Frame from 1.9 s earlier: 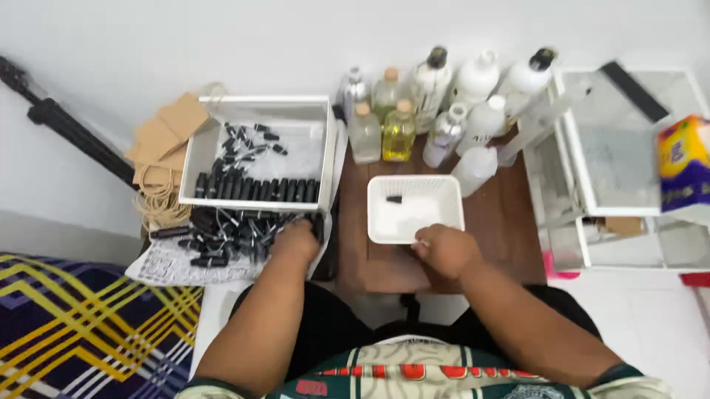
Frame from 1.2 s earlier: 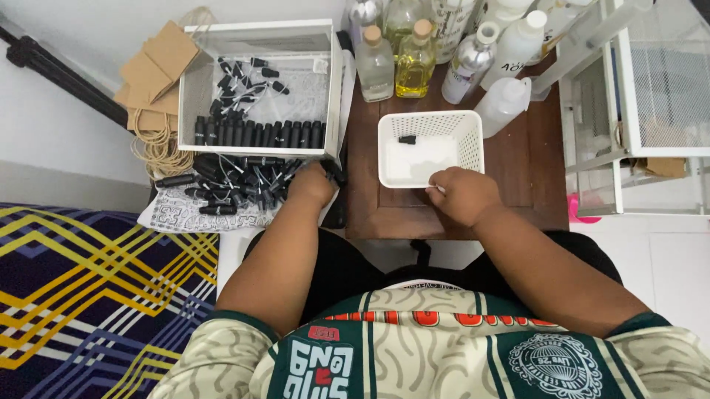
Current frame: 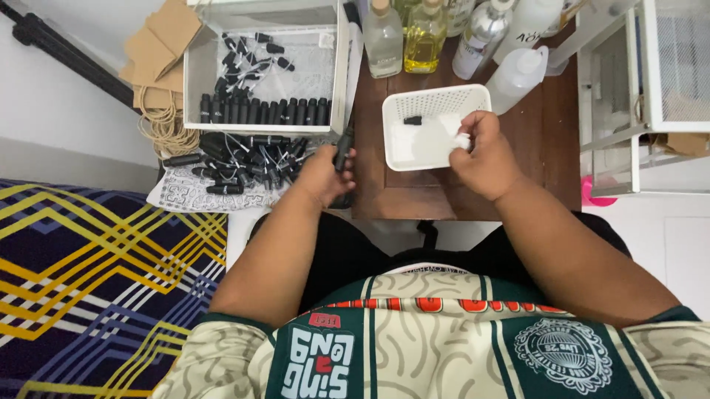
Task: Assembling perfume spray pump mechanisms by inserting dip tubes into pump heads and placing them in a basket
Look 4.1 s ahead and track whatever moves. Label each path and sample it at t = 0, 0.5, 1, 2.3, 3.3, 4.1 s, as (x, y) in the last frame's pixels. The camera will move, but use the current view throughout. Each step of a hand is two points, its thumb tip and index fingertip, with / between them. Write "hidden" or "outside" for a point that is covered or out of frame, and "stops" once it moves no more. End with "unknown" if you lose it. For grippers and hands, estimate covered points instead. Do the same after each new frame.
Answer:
crumpled white tissue: (461, 142) (421, 156) (412, 139) (419, 142) (415, 150) (412, 145)
small black perfume bottle: (343, 152) (408, 168) (406, 163) (405, 165) (404, 165) (401, 158)
left hand: (339, 148)/(354, 153) (401, 154)/(408, 159) (406, 156)/(409, 145) (400, 166)/(404, 145) (405, 167)/(411, 146) (395, 152)/(401, 141)
right hand: (461, 151)/(468, 126) (422, 157)/(419, 149) (413, 142)/(410, 135) (414, 146)/(414, 140) (416, 154)/(413, 140) (409, 147)/(412, 137)

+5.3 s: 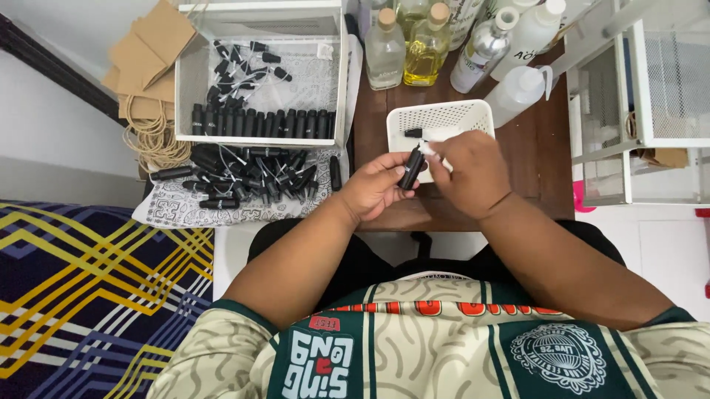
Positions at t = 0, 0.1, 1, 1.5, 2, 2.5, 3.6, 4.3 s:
crumpled white tissue: (430, 152) (408, 176) (405, 183) (431, 154) (429, 155) (434, 154) (441, 163) (518, 167)
small black perfume bottle: (412, 168) (413, 160) (414, 163) (410, 169) (410, 171) (410, 168) (282, 113) hidden
left hand: (405, 170)/(415, 157) (400, 168)/(409, 156) (404, 168)/(411, 157) (402, 167)/(411, 155) (403, 170)/(410, 158) (408, 180)/(413, 158) (292, 123)/(280, 112) (257, 131)/(246, 127)
right hand: (430, 158)/(433, 150) (413, 180)/(415, 186) (409, 183)/(419, 191) (430, 159)/(433, 153) (431, 165)/(433, 154) (436, 158)/(432, 148) (440, 165)/(442, 160) (522, 163)/(527, 166)

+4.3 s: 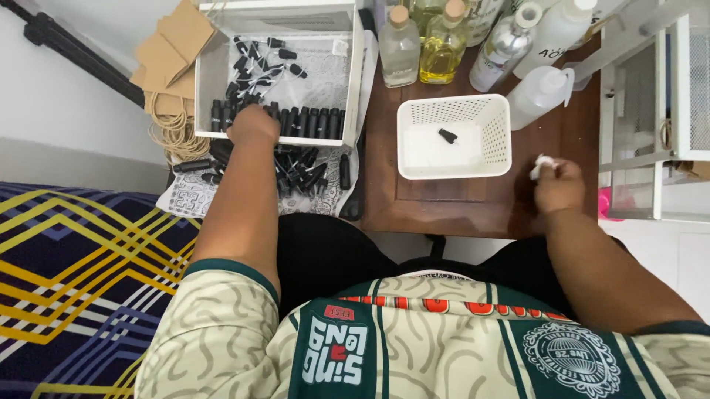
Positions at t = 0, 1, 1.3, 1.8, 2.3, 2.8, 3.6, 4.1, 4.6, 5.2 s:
crumpled white tissue: (541, 166) (532, 168) (532, 168) (531, 168) (534, 168) (532, 167) (576, 142) (491, 264) (503, 234) (489, 202)
small black perfume bottle: (314, 175) (314, 175) (314, 175) (314, 175) (314, 175) (318, 175) (329, 173) (476, 204) (470, 229) (456, 218)
left hand: (272, 122)/(262, 118) (283, 129)/(268, 130) (290, 133)/(257, 108) (293, 134)/(261, 111) (287, 146)/(273, 153) (324, 187)/(318, 175) (325, 172)/(328, 153) (463, 217)/(472, 188) (454, 216)/(466, 199) (448, 207)/(453, 191)
right hand: (545, 163)/(551, 166) (534, 168)/(534, 165) (534, 169)/(535, 162) (533, 170)/(534, 163) (534, 168)/(536, 164) (531, 167)/(535, 167) (584, 144)/(586, 137) (494, 266)/(496, 252) (511, 243)/(506, 228) (490, 212)/(495, 201)

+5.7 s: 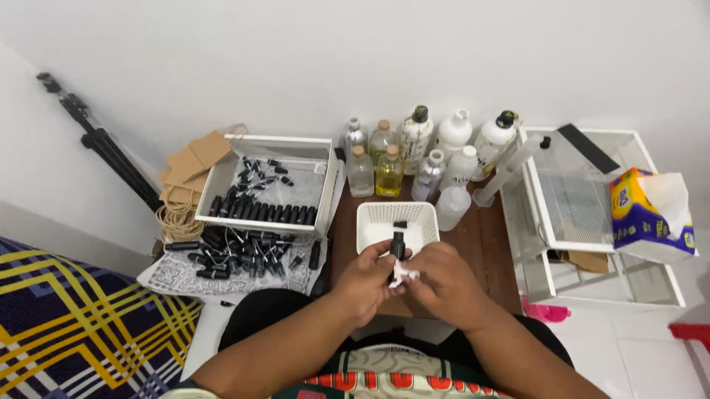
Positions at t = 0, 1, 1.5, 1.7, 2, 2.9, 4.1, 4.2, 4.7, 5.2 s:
crumpled white tissue: (403, 274) (418, 262) (427, 248) (411, 268) (405, 276) (463, 249) (454, 272) (456, 274) (460, 270) (418, 264)
small black perfume bottle: (396, 253) (414, 243) (407, 255) (408, 251) (407, 247) (320, 213) hidden hidden hidden hidden
small black perfume bottle: (314, 255) (314, 255) (314, 255) (314, 255) (314, 255) (314, 255) (314, 255) (314, 255) (321, 246) (370, 252)
left hand: (393, 256)/(397, 244) (410, 255)/(408, 239) (404, 262)/(405, 241) (398, 260)/(406, 241) (400, 263)/(402, 239) (329, 226)/(321, 208) (287, 218)/(281, 221) (305, 235)/(302, 239) (319, 257)/(311, 252) (363, 262)/(367, 233)
right hand: (407, 276)/(400, 270) (423, 263)/(419, 256) (430, 251)/(423, 242) (415, 266)/(409, 263) (410, 275)/(406, 269) (465, 249)/(468, 246) (455, 273)/(459, 272) (457, 273)/(462, 272) (461, 268)/(466, 268) (422, 266)/(426, 252)

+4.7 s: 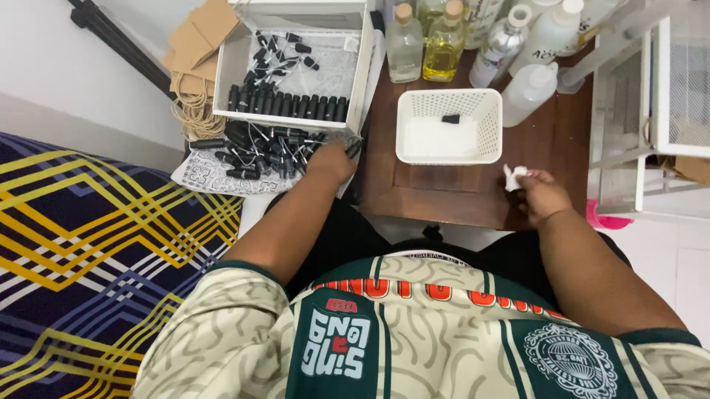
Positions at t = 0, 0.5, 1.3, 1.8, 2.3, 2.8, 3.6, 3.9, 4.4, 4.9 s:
crumpled white tissue: (514, 177) (474, 179) (449, 204) (447, 207) (448, 199) (450, 204) (451, 209) (453, 203) (498, 157) (517, 174)
small black perfume bottle: (353, 147) (413, 164) (443, 185) (447, 179) (437, 190) (438, 193) (439, 196) (440, 192) (410, 167) (274, 96)
left hand: (351, 160)/(342, 154) (403, 175)/(410, 138) (433, 194)/(437, 158) (438, 189)/(443, 167) (424, 187)/(432, 182) (432, 193)/(434, 177) (429, 198)/(435, 178) (427, 193)/(435, 172) (405, 175)/(407, 161) (280, 107)/(268, 97)
right hand: (515, 176)/(521, 175) (478, 182)/(487, 165) (457, 205)/(450, 191) (454, 210)/(453, 198) (457, 203)/(450, 195) (452, 207)/(451, 192) (454, 212)/(454, 201) (458, 203)/(452, 193) (503, 162)/(509, 151) (516, 174)/(524, 174)

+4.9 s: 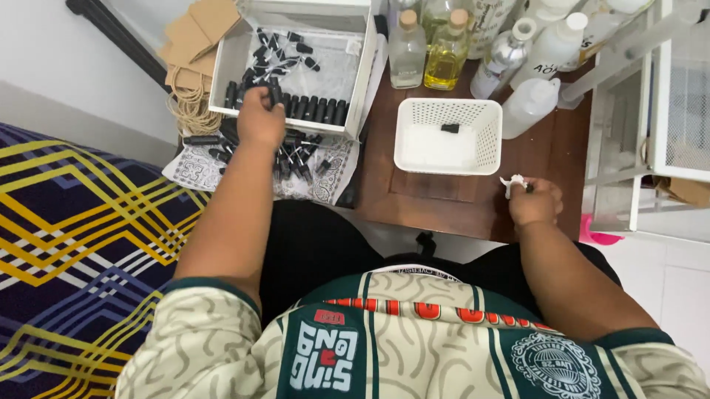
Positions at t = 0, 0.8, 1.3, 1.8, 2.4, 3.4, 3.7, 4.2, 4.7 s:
crumpled white tissue: (514, 184) (489, 190) (489, 191) (491, 191) (498, 194) (465, 182) (427, 191) (429, 185) (475, 150)
black spray pump head with dip tube: (323, 168) (323, 168) (323, 168) (323, 168) hidden (414, 205) (409, 211) (421, 196) (413, 200)
left hand: (279, 105)/(267, 94) (287, 112)/(278, 102) (289, 123)/(285, 119) (298, 102)/(297, 101) (330, 164)/(322, 156) (424, 184)/(424, 185) (419, 191)/(418, 195) (422, 198)/(417, 200) (419, 198)/(419, 199)
right hand: (513, 184)/(521, 185) (487, 190)/(496, 189) (488, 189)/(496, 189) (489, 192)/(499, 190) (497, 195)/(504, 190) (471, 179)/(477, 172) (427, 189)/(425, 184) (422, 189)/(422, 184) (470, 145)/(473, 144)

